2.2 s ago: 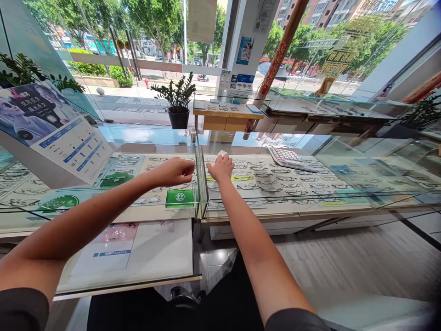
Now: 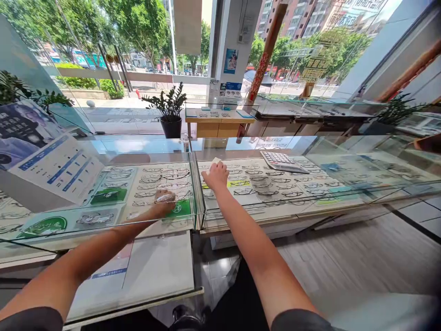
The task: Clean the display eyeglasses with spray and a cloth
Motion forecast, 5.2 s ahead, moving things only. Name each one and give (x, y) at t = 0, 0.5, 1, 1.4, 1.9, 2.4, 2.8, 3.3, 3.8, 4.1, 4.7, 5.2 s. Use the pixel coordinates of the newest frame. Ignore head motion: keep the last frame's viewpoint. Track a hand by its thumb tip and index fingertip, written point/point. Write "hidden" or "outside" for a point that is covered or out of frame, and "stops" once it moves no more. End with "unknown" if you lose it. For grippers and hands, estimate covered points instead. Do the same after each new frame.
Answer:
thin dark-red eyeglasses: hidden (176, 259) (179, 171) (178, 154) (180, 161) (180, 163) (176, 164) stops
thin metal-rimmed eyeglasses: hidden hidden hidden hidden hidden hidden hidden hidden hidden (138, 210) (130, 223) (111, 277)
right hand: (204, 171)/(210, 170) (205, 172)/(211, 169) (205, 171)/(211, 170) (205, 171)/(211, 170) (205, 171)/(210, 172) (205, 171)/(211, 170) (206, 170)/(210, 172) (137, 237)/(144, 239) (144, 217)/(144, 207) (140, 216)/(143, 208) (132, 225)/(134, 220) (126, 274)/(128, 271)

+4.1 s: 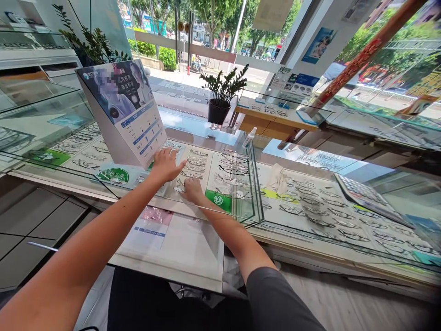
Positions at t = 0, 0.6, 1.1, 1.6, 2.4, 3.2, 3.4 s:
thin metal-rimmed eyeglasses: (182, 187) (176, 196) (174, 245) (187, 172) stops
left hand: (185, 161)/(178, 151) (185, 160)/(177, 151) (184, 160)/(176, 150) (173, 157)/(175, 151) stops
right hand: (182, 193)/(186, 186) (178, 199)/(179, 195) (184, 250)/(188, 249) (196, 177)/(196, 177) (191, 180)/(192, 179) stops

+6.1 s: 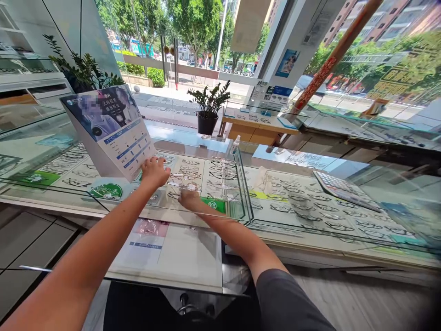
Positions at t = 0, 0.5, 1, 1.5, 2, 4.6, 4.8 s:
black-framed eyeglasses: (176, 195) (178, 254) (183, 161) (184, 163) (185, 164) (188, 167) (188, 167)
right hand: (181, 200)/(178, 188) (189, 257)/(179, 239) (191, 163)/(187, 156) (186, 165)/(185, 158) (187, 168)/(185, 159) unknown

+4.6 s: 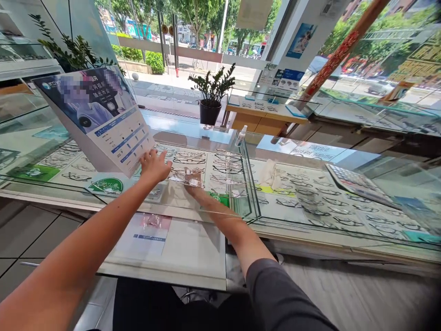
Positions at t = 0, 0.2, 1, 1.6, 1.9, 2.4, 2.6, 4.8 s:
dark-rimmed eyeglasses: hidden (179, 195) (190, 148) (188, 141) (187, 144) stops

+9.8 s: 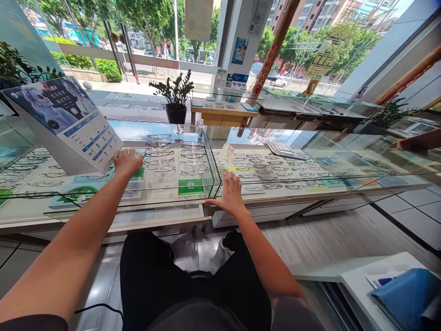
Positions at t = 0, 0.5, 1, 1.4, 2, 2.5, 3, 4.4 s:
thin-framed eyeglasses with white tag: (192, 172) (192, 172) (192, 172) (192, 172) (192, 172) (192, 172) (195, 166) (183, 124)
white display case drawer with wooden edge: (153, 218) (154, 209) stops
left hand: (141, 155)/(133, 150) (142, 155)/(132, 150) (143, 157)/(133, 150) (142, 155)/(132, 150) (139, 152)/(137, 150) (196, 171)/(193, 171) (193, 164)/(192, 166) (184, 124)/(180, 129)
right hand: (204, 199)/(221, 172) (204, 185)/(220, 170) (204, 183)/(218, 170) (205, 183)/(217, 170) (205, 183)/(218, 169) (204, 183)/(217, 170) (205, 182)/(217, 170) (188, 131)/(187, 133)

